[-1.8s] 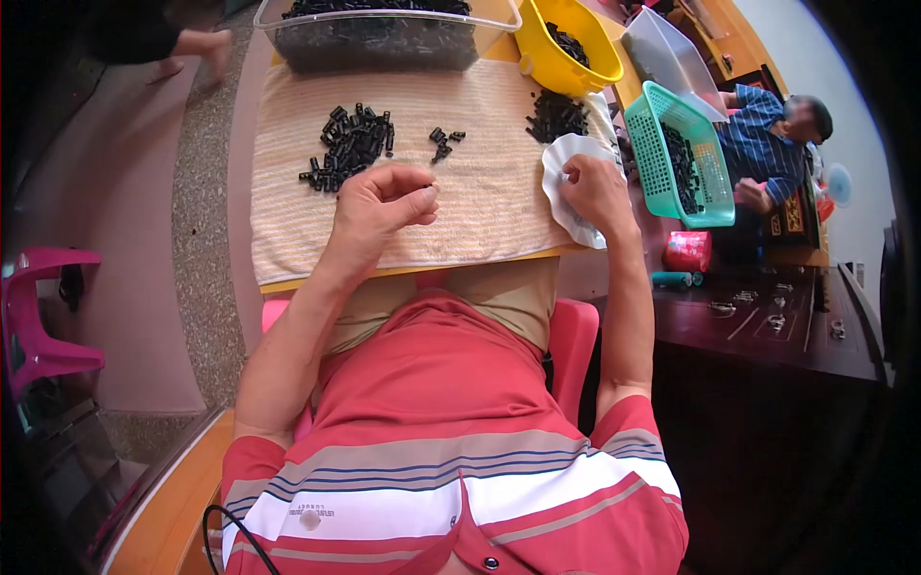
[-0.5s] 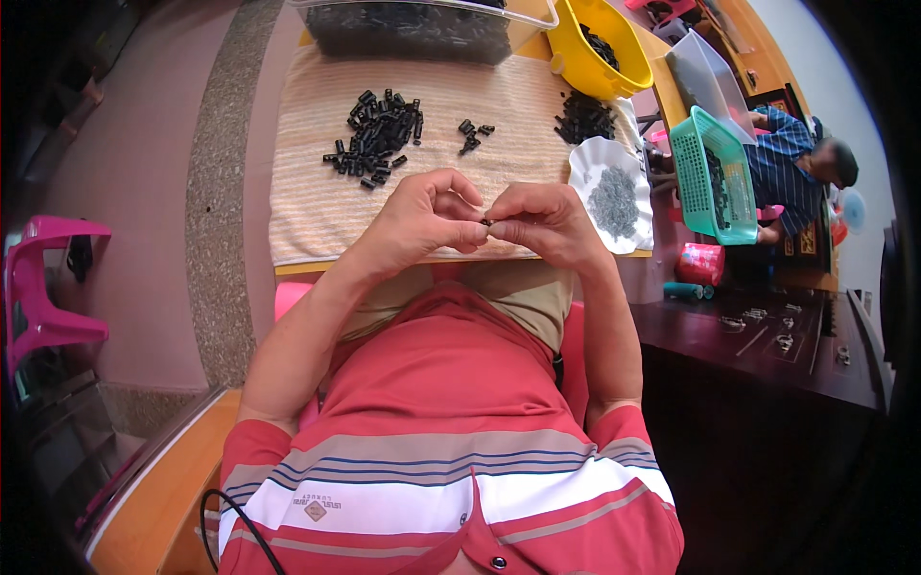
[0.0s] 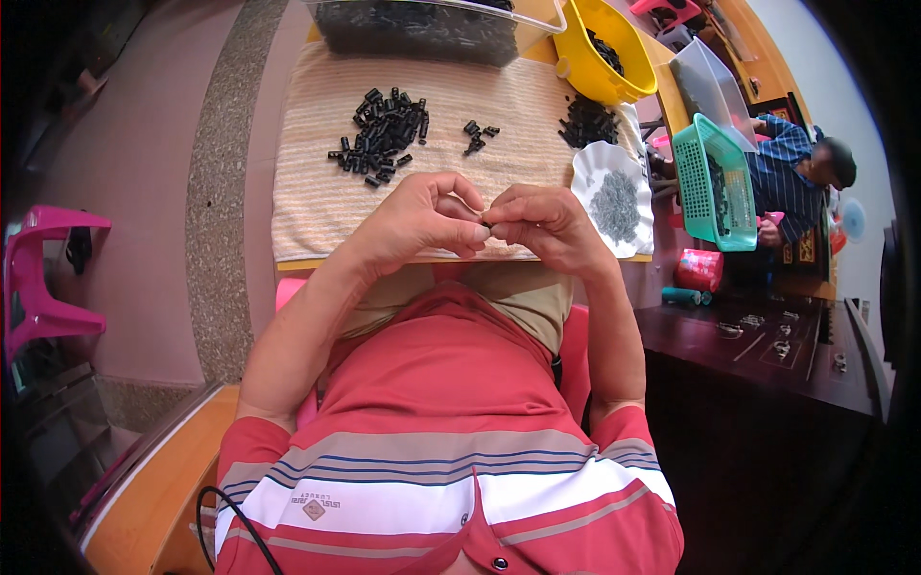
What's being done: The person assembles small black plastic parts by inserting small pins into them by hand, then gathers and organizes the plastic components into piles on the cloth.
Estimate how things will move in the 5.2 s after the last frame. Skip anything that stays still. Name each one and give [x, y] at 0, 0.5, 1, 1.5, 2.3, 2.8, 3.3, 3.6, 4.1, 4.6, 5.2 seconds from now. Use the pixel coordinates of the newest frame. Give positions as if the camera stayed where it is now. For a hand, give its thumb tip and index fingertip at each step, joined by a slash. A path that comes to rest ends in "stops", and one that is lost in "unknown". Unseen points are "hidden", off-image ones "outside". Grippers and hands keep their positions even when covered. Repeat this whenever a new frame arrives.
small black plastic insert: [485, 223] [475, 200] [472, 195] [470, 191] [471, 192] [472, 192] [479, 201] [477, 203] hidden hidden hidden
black plastic sleeve: hidden hidden hidden [486, 156] [491, 180] [491, 186] [489, 201] [487, 203] [482, 204] [479, 210] hidden
left hand: [482, 235]/[479, 211] [474, 205]/[464, 194] unknown
right hand: [498, 234]/[487, 221] [493, 174]/[482, 163] [489, 160]/[477, 148] [490, 164]/[489, 151] [489, 188]/[486, 171] [489, 195]/[485, 183] [485, 210]/[485, 199] [483, 210]/[482, 202] [487, 210]/[486, 195] [489, 212]/[494, 204] [486, 210]/[493, 215]

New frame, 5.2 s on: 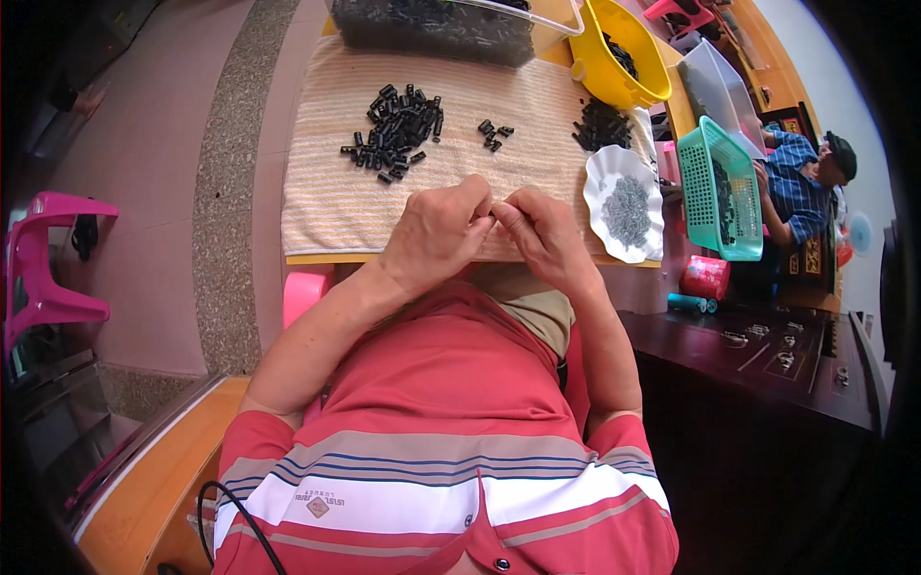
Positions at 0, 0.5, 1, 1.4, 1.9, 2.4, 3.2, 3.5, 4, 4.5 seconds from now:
left hand: [488, 219]/[478, 206] [493, 218]/[476, 209] [495, 216]/[476, 204] [493, 217]/[474, 203] [491, 204]/[475, 198] [445, 159]/[431, 159] [397, 118]/[386, 118] [404, 121]/[393, 120] [454, 158]/[449, 150] [462, 171]/[460, 165]
right hand: [498, 210]/[505, 216] [503, 213]/[502, 199] [491, 230]/[502, 193] [488, 223]/[497, 197] [509, 201]/[519, 174] [587, 96]/[596, 75] [435, 140]/[441, 129] [443, 136]/[445, 124] [461, 169]/[464, 153] [476, 186]/[487, 172]

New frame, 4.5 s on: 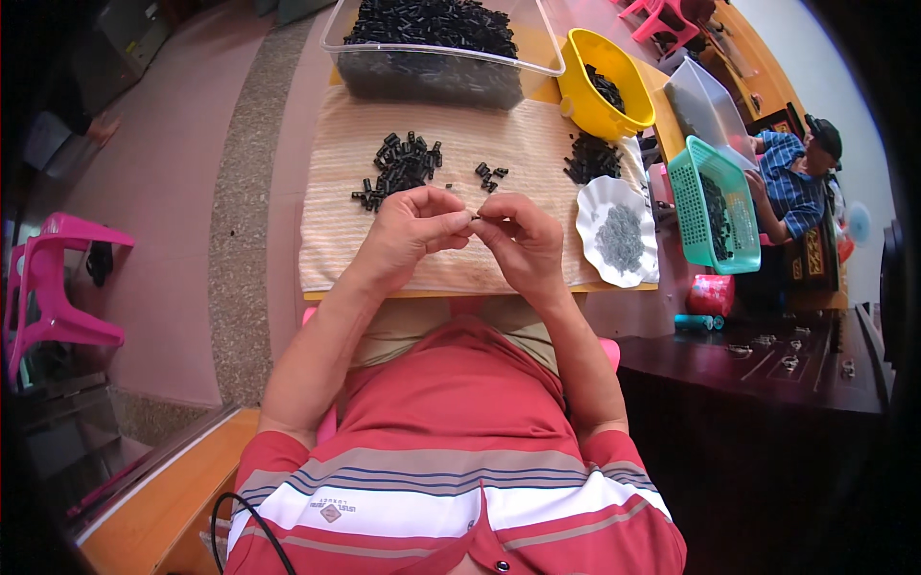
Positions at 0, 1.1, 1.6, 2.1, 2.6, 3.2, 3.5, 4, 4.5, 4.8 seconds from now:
left hand: [462, 213]/[460, 207] [472, 229]/[473, 217] stops
right hand: [475, 226]/[484, 213] [594, 219]/[595, 209] [598, 214]/[595, 209] [599, 221]/[593, 214] [600, 227]/[598, 221] [595, 228]/[593, 221] [536, 248]/[535, 235] [510, 256]/[505, 243] [511, 245]/[503, 242] [512, 246]/[503, 246]

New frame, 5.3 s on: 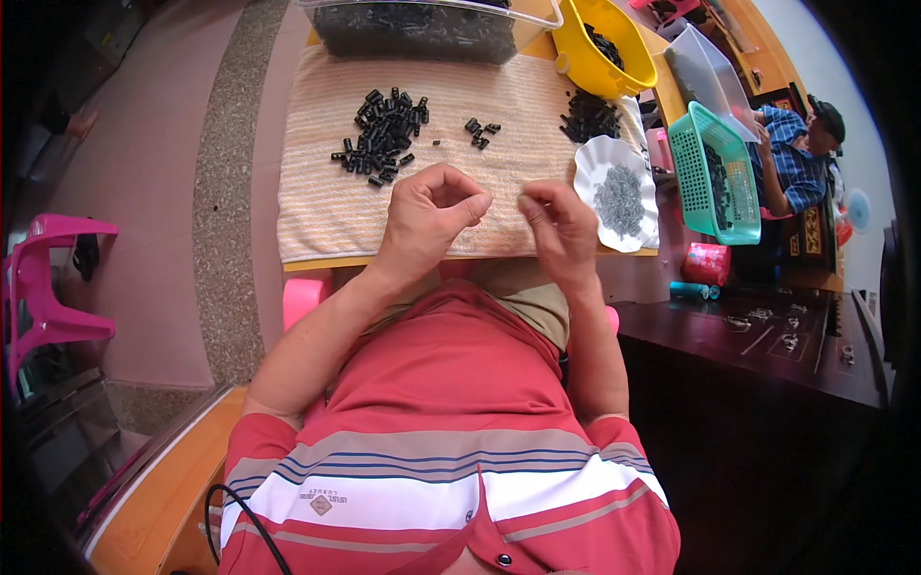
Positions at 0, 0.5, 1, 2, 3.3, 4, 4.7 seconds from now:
black plastic sleeve: hidden hidden hidden hidden hidden [501, 153] [499, 194]
right hand: [523, 199]/[526, 192] [544, 176]/[543, 168] [504, 218]/[503, 201] [520, 214]/[520, 203] [514, 184]/[506, 165] [487, 156]/[494, 147] [498, 203]/[500, 196]

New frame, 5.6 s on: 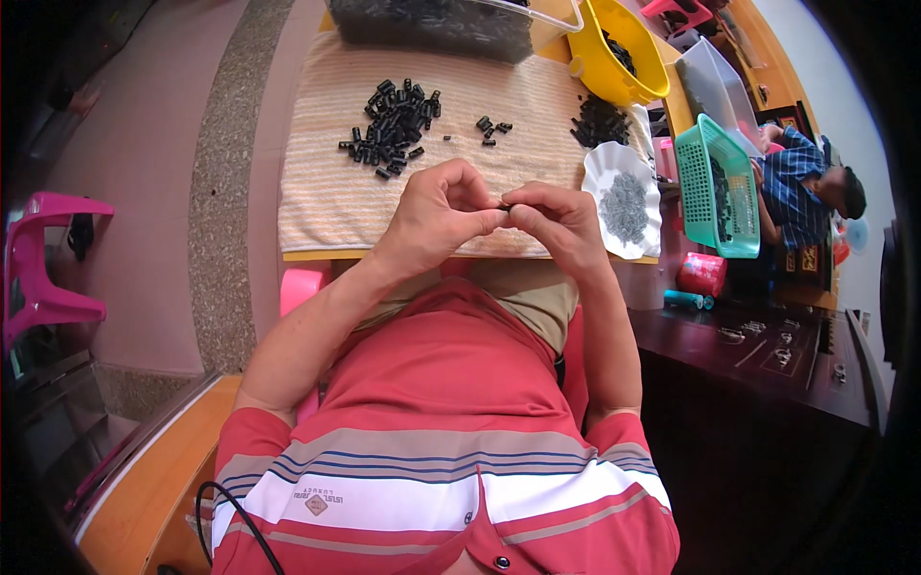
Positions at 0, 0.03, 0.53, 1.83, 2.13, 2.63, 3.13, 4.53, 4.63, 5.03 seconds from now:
black plastic sleeve: [508, 207] [510, 207] [506, 212] [505, 203] [504, 216] [500, 208] [550, 178] hidden hidden hidden
left hand: [500, 216]/[483, 203] [499, 217]/[484, 203] [502, 222]/[482, 210] [499, 212]/[478, 205] [496, 214]/[474, 205] [499, 214]/[481, 209] [494, 205]/[479, 201] [483, 179]/[478, 178] [488, 187]/[483, 184] [488, 197]/[484, 192]
right hand: [510, 212]/[503, 206] [512, 213]/[505, 206] [511, 216]/[517, 211] [492, 214]/[508, 188] [492, 215]/[502, 196] [493, 228]/[501, 196] [545, 186]/[555, 159] [494, 194]/[493, 180] [497, 201]/[498, 186] [503, 208]/[511, 197]

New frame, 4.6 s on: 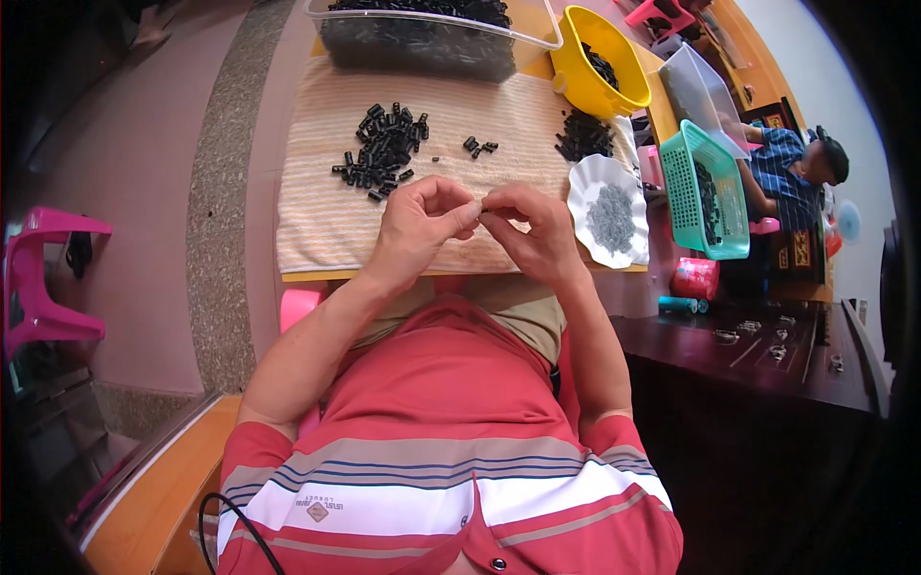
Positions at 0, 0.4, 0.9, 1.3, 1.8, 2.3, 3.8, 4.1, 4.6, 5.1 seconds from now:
small black plastic insert: hidden [487, 217] [487, 199] hidden hidden hidden hidden hidden hidden hidden
small black plastic insert: hidden hidden hidden hidden hidden [470, 198] [470, 203] [482, 209] [485, 217] [486, 222]
left hand: [477, 206]/[472, 203] [478, 216]/[473, 211] [473, 206]/[470, 203] [472, 206]/[469, 204] [468, 199]/[465, 198] [473, 204]/[469, 195] [475, 210]/[473, 201] [480, 218]/[481, 207] [486, 225]/[482, 207] [490, 229]/[483, 214]
right hand: [486, 219]/[487, 205] [492, 225]/[499, 215] [493, 207]/[497, 191] [488, 154]/[490, 147] [474, 153]/[475, 133] [481, 221]/[479, 191] [522, 194]/[516, 186] [500, 207]/[498, 199] [493, 212]/[490, 208] [491, 218]/[492, 221]

